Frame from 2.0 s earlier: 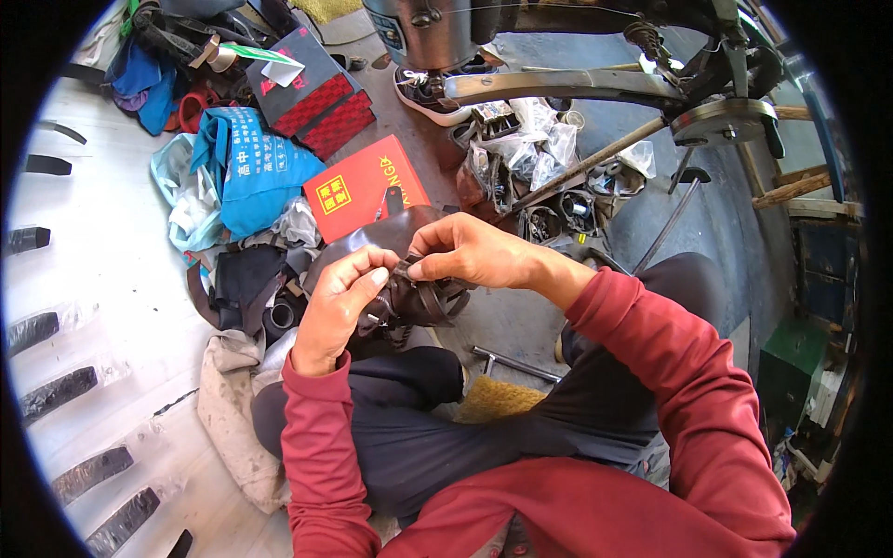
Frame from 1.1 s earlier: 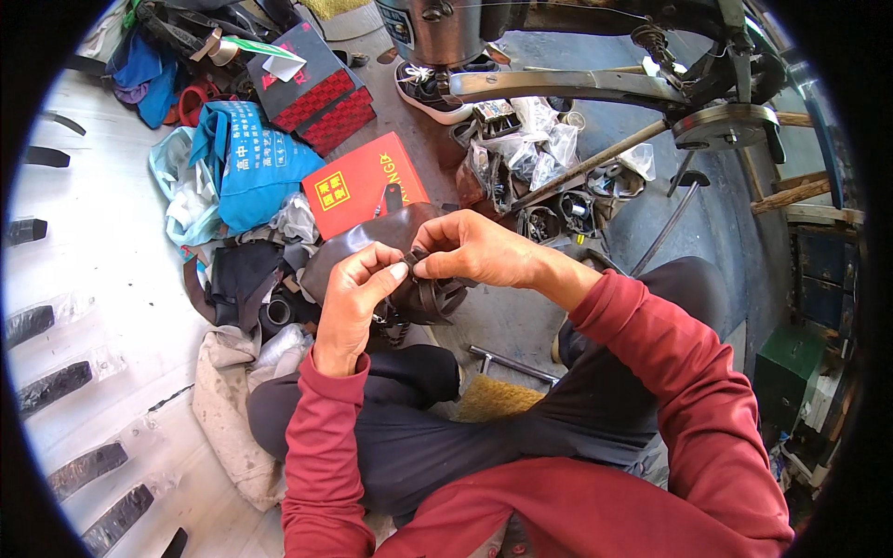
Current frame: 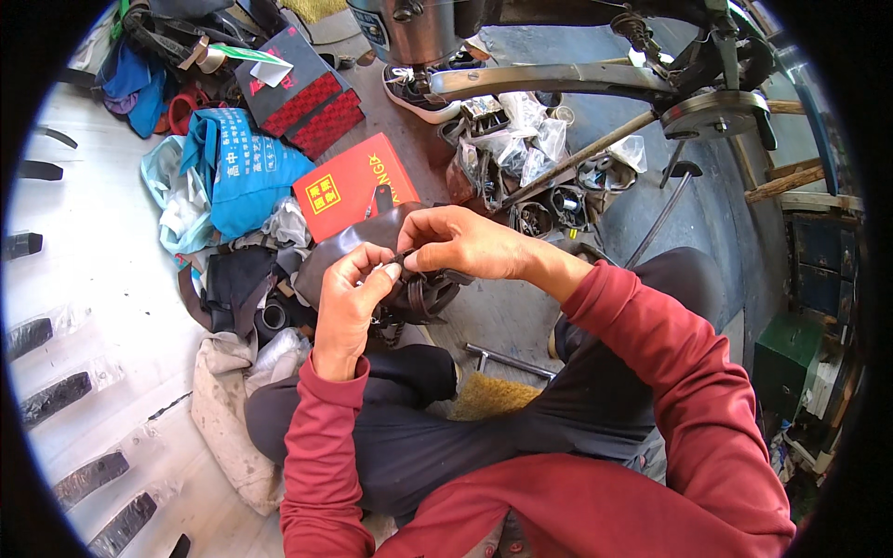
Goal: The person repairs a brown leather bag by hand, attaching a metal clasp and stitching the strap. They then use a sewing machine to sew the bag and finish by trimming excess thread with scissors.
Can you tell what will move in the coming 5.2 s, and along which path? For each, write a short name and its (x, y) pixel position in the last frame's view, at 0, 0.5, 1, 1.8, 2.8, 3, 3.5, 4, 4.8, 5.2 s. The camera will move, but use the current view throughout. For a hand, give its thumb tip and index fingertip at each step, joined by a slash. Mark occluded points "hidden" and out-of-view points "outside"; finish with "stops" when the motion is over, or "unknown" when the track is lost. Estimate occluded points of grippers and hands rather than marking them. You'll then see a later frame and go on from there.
brown leather bag: (384, 262) (380, 266) (379, 281) (419, 307) (423, 201) (425, 201) (416, 205) (416, 201) (423, 194) (425, 182)
left hand: (394, 267)/(395, 263) (394, 285)/(402, 268) (404, 302)/(406, 266) (363, 255)/(373, 223) (418, 140)/(420, 139) (419, 126)/(420, 122) (420, 130)/(424, 118) (415, 138)/(420, 122) (415, 110)/(426, 99) (420, 99)/(427, 86)
right hand: (413, 264)/(407, 260) (415, 268)/(417, 267) (418, 273)/(422, 274) (391, 233)/(394, 238) (445, 140)/(437, 135) (456, 131)/(447, 110) (460, 141)/(448, 137) (461, 141)/(447, 128) (454, 121)/(460, 123) (480, 109)/(476, 99)

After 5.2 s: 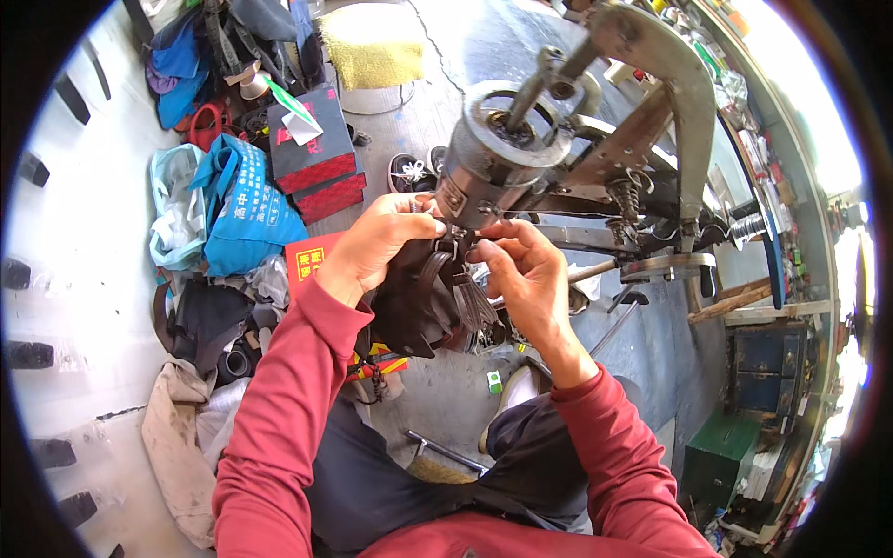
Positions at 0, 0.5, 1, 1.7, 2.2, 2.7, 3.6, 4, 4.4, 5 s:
left hand: (442, 226)/(449, 215) (450, 224)/(463, 210) (451, 224)/(454, 218) (435, 223)/(450, 210) (424, 220)/(439, 209) (416, 217)/(423, 203) (415, 222)/(430, 199) (414, 220)/(429, 200) (417, 222)/(436, 198) (432, 209)/(445, 202)
right hand: (485, 247)/(482, 235) (523, 232)/(539, 216) (523, 199)/(519, 192) (557, 214)/(556, 192) (606, 270)/(596, 285) (696, 270)/(697, 275) (674, 272)/(673, 280) (622, 282)/(619, 295) (695, 273)/(692, 278) (632, 276)/(630, 287)

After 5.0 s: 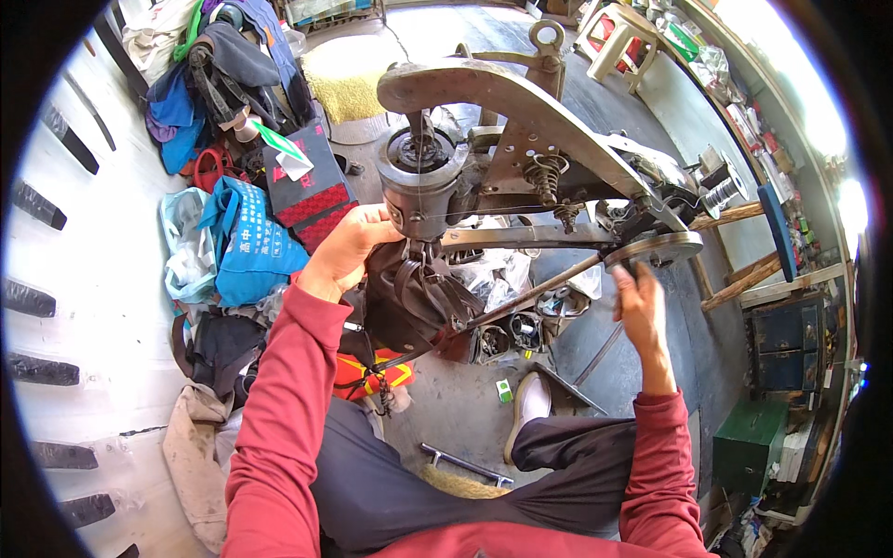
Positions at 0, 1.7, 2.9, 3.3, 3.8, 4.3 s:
left hand: (407, 227)/(419, 220) (402, 225)/(416, 214) (388, 234)/(400, 228) (391, 231)/(403, 220) (388, 232)/(397, 221) (386, 236)/(396, 223)
right hand: (619, 268)/(620, 279) (609, 277)/(611, 286) (676, 251)/(671, 256) (626, 275)/(626, 284) (666, 264)/(668, 270) (683, 251)/(681, 261)

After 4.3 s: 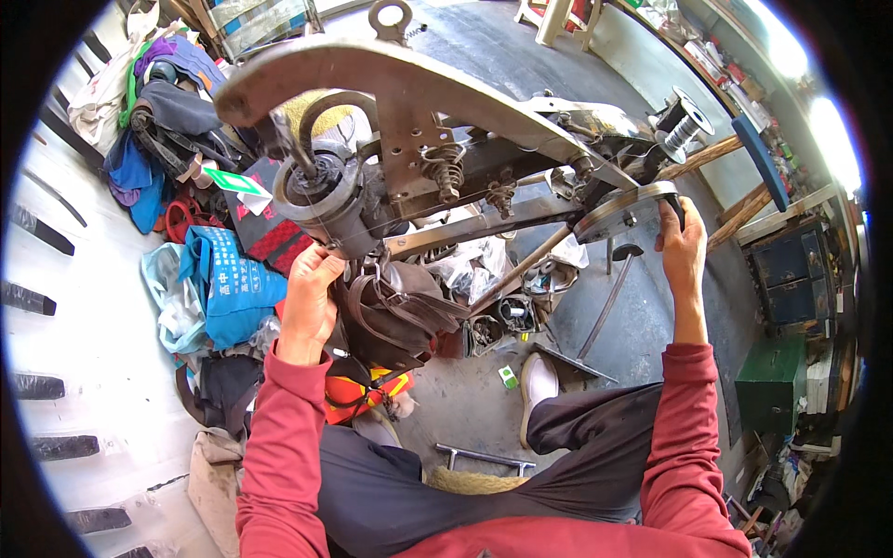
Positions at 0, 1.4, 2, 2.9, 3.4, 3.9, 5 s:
left hand: (343, 255)/(350, 240) (344, 243)/(355, 228) (345, 246)/(360, 231) (356, 249)/(363, 234) (360, 252)/(368, 233) (361, 250)/(369, 225) (360, 246)/(367, 224)
right hand: (660, 204)/(660, 214) (644, 209)/(640, 218) (622, 219)/(622, 232) (483, 304)/(482, 259) (366, 300)/(400, 243) (415, 229)/(422, 228) (636, 217)/(638, 218)

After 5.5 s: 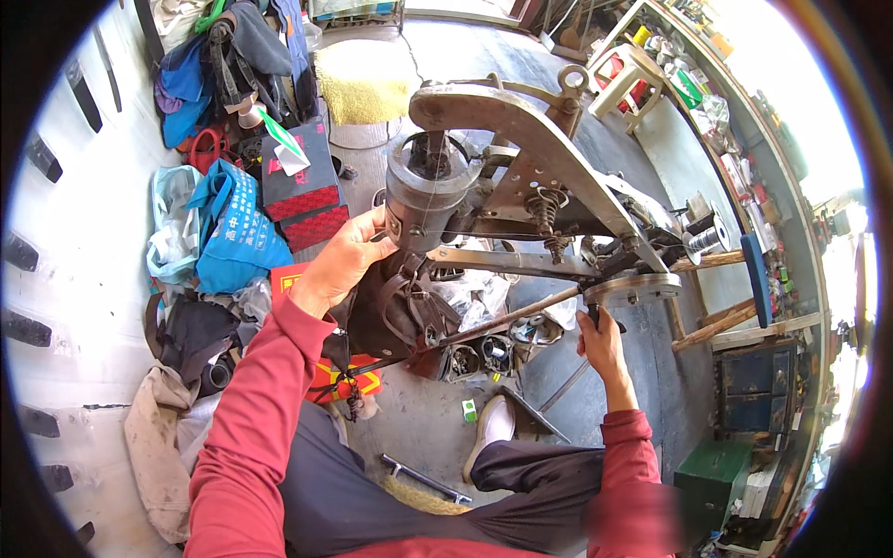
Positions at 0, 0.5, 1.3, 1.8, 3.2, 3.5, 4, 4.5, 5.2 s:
left hand: (403, 240)/(418, 219) (414, 268)/(419, 241) (399, 261)/(409, 253) (399, 258)/(407, 251) (391, 253)/(403, 243) (389, 250)/(397, 241) stops
right hand: (582, 315)/(586, 321) (578, 312)/(580, 319) (618, 297)/(614, 305) (595, 313)/(595, 321) (597, 309)/(596, 312) (643, 305)/(640, 308) (656, 299)/(652, 307) (662, 296)/(657, 300) (649, 303)/(646, 307)

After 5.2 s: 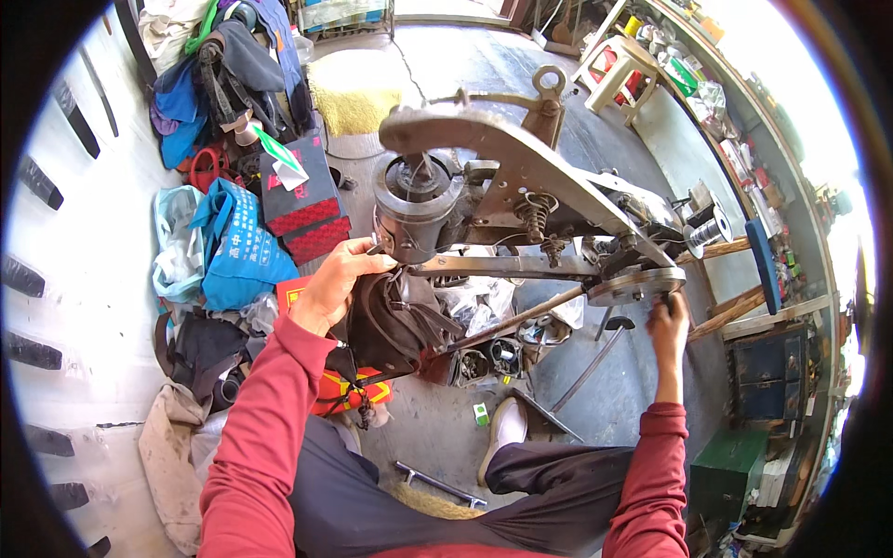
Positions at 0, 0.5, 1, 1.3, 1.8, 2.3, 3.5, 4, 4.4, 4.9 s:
brown leather bag: (398, 321) (395, 323) (395, 322) (391, 323) (389, 321) (382, 322) (395, 326) (382, 325) (334, 336) (371, 332)
left hand: (386, 261)/(396, 246) (388, 260)/(399, 247) (392, 258)/(402, 247) (395, 258)/(404, 250) (398, 262)/(409, 252) (393, 266)/(402, 260) (375, 271)/(389, 262) (367, 270)/(379, 262) (428, 307)/(432, 305) (379, 283)/(380, 288)
right hand: (655, 298)/(653, 302) (664, 289)/(661, 294) (600, 306)/(594, 317) (688, 287)/(661, 288) (550, 235)/(553, 222) (504, 252)/(513, 240) (498, 322)/(507, 307) (413, 410)/(413, 405) (459, 331)/(453, 324) (384, 345)/(385, 346)

